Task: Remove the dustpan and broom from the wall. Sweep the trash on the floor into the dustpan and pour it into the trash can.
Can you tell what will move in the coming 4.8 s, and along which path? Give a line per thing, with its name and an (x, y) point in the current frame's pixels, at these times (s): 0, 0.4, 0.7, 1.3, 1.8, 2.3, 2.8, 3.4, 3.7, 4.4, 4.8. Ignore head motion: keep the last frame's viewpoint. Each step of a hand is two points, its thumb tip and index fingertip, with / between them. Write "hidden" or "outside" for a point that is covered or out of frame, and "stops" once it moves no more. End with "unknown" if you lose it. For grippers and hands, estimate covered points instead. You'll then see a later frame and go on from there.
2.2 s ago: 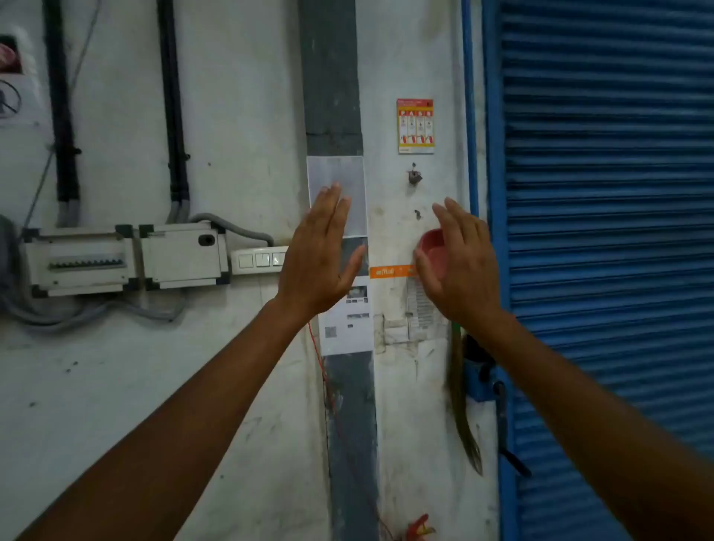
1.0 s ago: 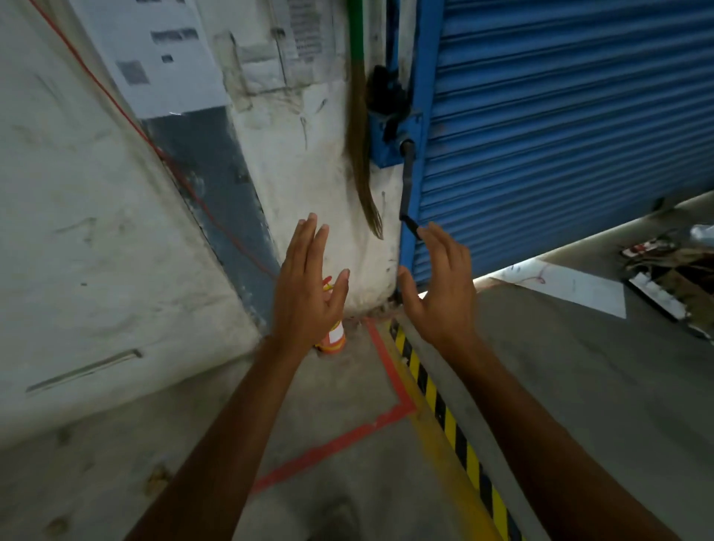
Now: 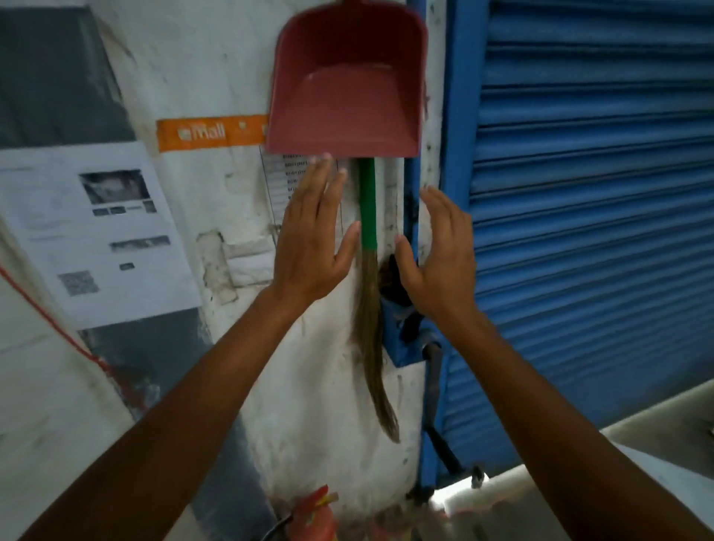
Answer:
red plastic dustpan: (348, 84) (348, 84) (348, 84) (331, 113) (301, 105) (287, 119) (268, 229) (227, 500) outside outside outside
grass broom with green handle: (369, 254) (369, 254) (369, 254) (369, 254) (353, 174) (354, 165) (350, 259) (267, 414) (222, 461) outside outside
left hand: (355, 216)/(336, 170) (368, 34)/outside outside outside outside outside (275, 64)/(275, 78) (241, 368)/(237, 349) (216, 436)/(197, 417) outside unknown
right hand: (403, 232)/(426, 194) (438, 59)/(449, 25) outside outside outside outside (316, 8)/(335, 13) (222, 288)/(241, 283) (185, 380)/(191, 366) outside outside

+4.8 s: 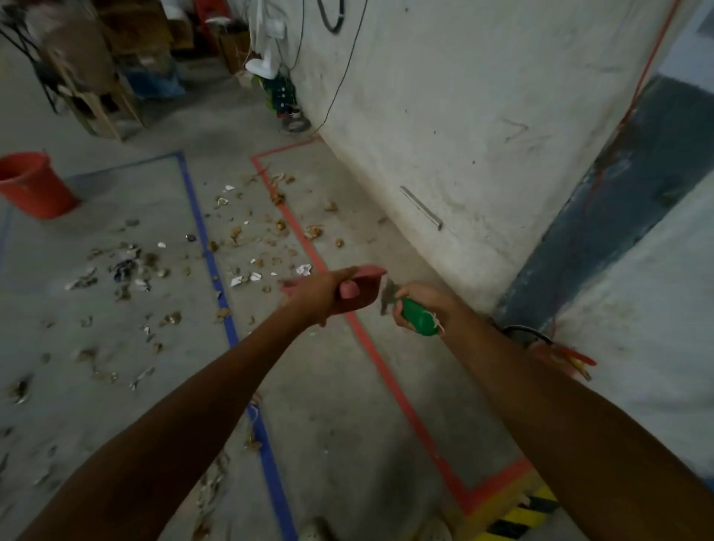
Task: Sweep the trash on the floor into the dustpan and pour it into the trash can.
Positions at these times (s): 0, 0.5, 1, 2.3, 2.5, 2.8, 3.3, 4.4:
red plastic dustpan: (355, 290) (274, 312) (215, 346) outside outside outside outside outside
grass broom with green handle: (408, 309) (339, 294) (296, 308) (251, 481) (259, 506) outside outside (301, 524)
brown paper and plastic scraps: (167, 312) (167, 312) (167, 312) (167, 312) (167, 312) (167, 312) (167, 312) outside
left hand: (353, 293)/(356, 269) (244, 317)/(260, 300) (223, 364)/(230, 364) outside outside outside outside outside
right hand: (399, 301)/(397, 301) (324, 306)/(318, 317) (293, 331)/(299, 340) (285, 492)/(293, 485) (285, 526)/(300, 512) outside outside (301, 537)/(311, 516)

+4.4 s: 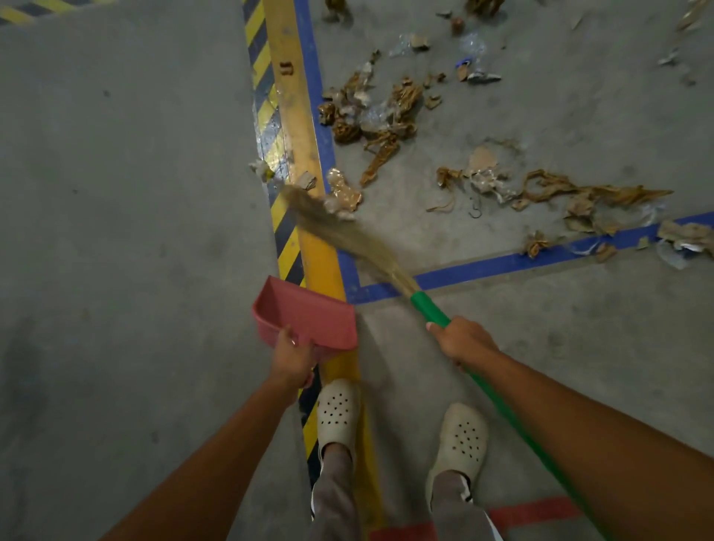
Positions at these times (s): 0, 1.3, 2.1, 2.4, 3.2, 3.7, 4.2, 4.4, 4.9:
red plastic dustpan: (305, 318) (235, 279) (211, 230) (197, 191) (264, 127) (292, 52) (226, 38) (213, 39) (263, 44)
grass broom with green handle: (422, 301) (316, 256) (310, 198) (298, 182) (408, 143) (392, 95) (285, 52) (287, 67) (388, 87)
brown paper and plastic scraps: (446, 145) (395, 118) (360, 106) (364, 72) (441, 49) outside outside outside (453, 12)
left hand: (305, 337)/(296, 327) (245, 306)/(246, 319) (216, 247)/(218, 257) (202, 214)/(204, 224) (264, 150)/(262, 160) (289, 87)/(285, 90) (226, 65)/(220, 71) (212, 61)/(209, 69) (253, 74)/(246, 74)
right hand: (429, 322)/(448, 339) (335, 290)/(355, 299) (316, 225)/(330, 247) (300, 214)/(317, 236) (400, 168)/(388, 187) (377, 121)/(375, 150) (282, 70)/(302, 94) (284, 80)/(283, 108) (370, 102)/(359, 132)

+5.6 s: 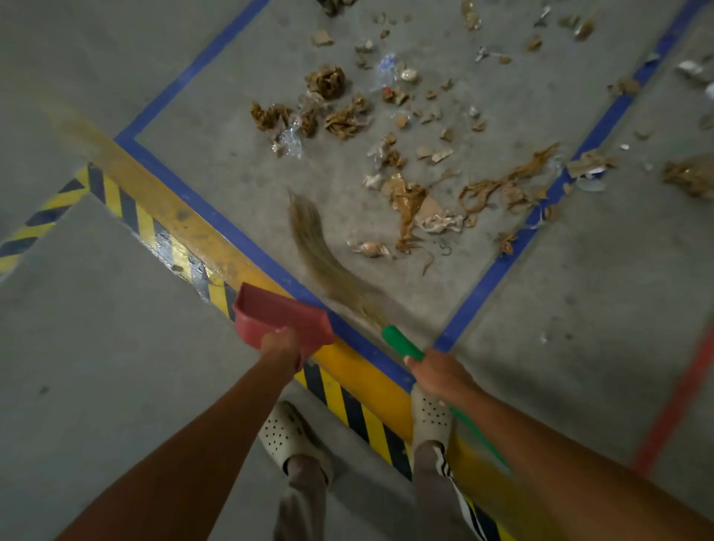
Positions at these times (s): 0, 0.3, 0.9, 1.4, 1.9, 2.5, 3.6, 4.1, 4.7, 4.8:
red plastic dustpan: (281, 318) (340, 301) (392, 266) (399, 290) (447, 272) (476, 283) (338, 247) (239, 253) (233, 209) (231, 203)
grass broom with green handle: (392, 335) (450, 311) (502, 269) (511, 322) (588, 281) (583, 341) (405, 260) (331, 245) (353, 177) (320, 177)
brown paper and plastic scraps: (402, 167) (422, 171) (513, 152) (512, 158) (582, 150) (600, 151) (490, 98) (370, 94) (361, 58) (333, 36)
left hand: (291, 333)/(293, 343) (341, 325)/(339, 335) (388, 293)/(389, 305) (393, 309)/(392, 320) (441, 292)/(441, 306) (467, 304)/(467, 313) (337, 270)/(333, 283) (242, 274)/(238, 284) (231, 235)/(229, 245) (230, 230)/(228, 239)
right hand: (407, 353)/(424, 365) (459, 330)/(471, 348) (513, 306)/(514, 323) (520, 343)/(527, 360) (587, 312)/(582, 334) (591, 362)/(595, 381) (422, 289)/(433, 303) (339, 260)/(357, 267) (355, 210)/(368, 231) (325, 211)/(341, 229)

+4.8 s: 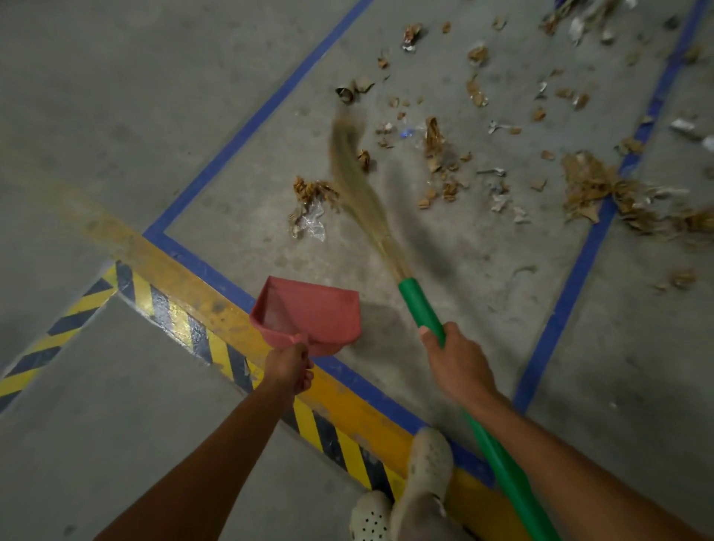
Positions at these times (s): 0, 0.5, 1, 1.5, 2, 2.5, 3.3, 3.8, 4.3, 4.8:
red plastic dustpan: (307, 316) (283, 306) (320, 241) (331, 202) (308, 195) (316, 163) (313, 115) (341, 123) (365, 129) (361, 149)
grass broom with green handle: (409, 288) (340, 306) (426, 241) (431, 205) (354, 214) (422, 186) (378, 135) (426, 166) (435, 184) (454, 220)
brown paper and plastic scraps: (452, 173) (452, 173) (433, 131) (476, 101) (454, 114) (449, 101) (478, 62) (493, 87) (549, 84) (545, 129)
left hand: (307, 345)/(308, 357) (284, 327)/(281, 334) (317, 261)/(316, 271) (326, 227)/(326, 234) (308, 213)/(307, 219) (310, 181)/(308, 188) (306, 128)/(304, 140) (335, 131)/(328, 147) (357, 139)/(352, 152) (352, 160)/(349, 168)
right hand: (424, 326)/(437, 340) (353, 319)/(368, 327) (429, 259)/(435, 281) (433, 235)/(436, 258) (359, 225)/(372, 237) (416, 198)/(419, 222) (378, 149)/(388, 170) (423, 175)/(426, 199) (430, 205)/(432, 222) (447, 231)/(449, 255)

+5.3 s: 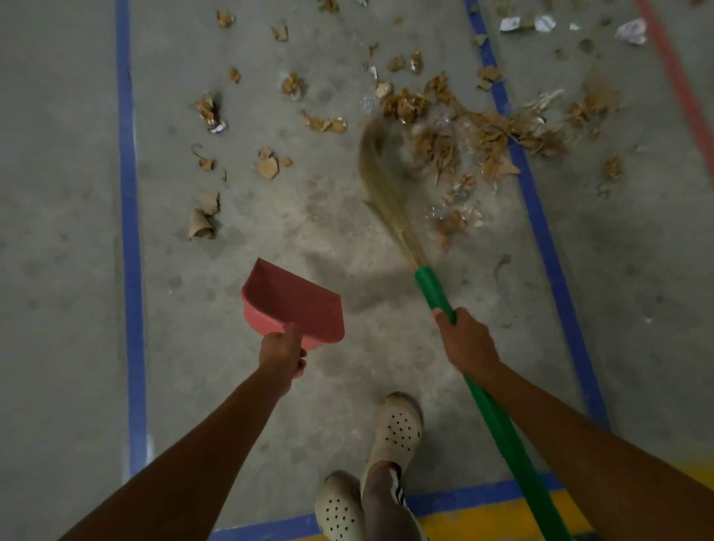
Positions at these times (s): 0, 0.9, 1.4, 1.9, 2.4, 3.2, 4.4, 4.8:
red plastic dustpan: (292, 306) (156, 300) (163, 267) (109, 219) (101, 152) (163, 58) (109, 3) outside
grass broom with green handle: (425, 276) (254, 281) (316, 225) (215, 207) (229, 176) (246, 76) (169, 5) (190, 23)
brown paper and plastic scraps: (463, 136) (326, 125) (334, 110) (451, 140) stops
left hand: (296, 326)/(301, 342) (159, 316)/(171, 333) (164, 283)/(172, 300) (109, 235)/(124, 256) (99, 169)/(111, 190) (157, 79)/(161, 98) (106, 17)/(110, 36) (94, 6)/(94, 21)
right hand: (437, 309)/(445, 327) (264, 293)/(289, 297) (314, 244)/(326, 272) (224, 231)/(248, 247) (232, 190)/(254, 206) (248, 101)/(263, 125) (172, 23)/(188, 46) (187, 31)/(203, 58)

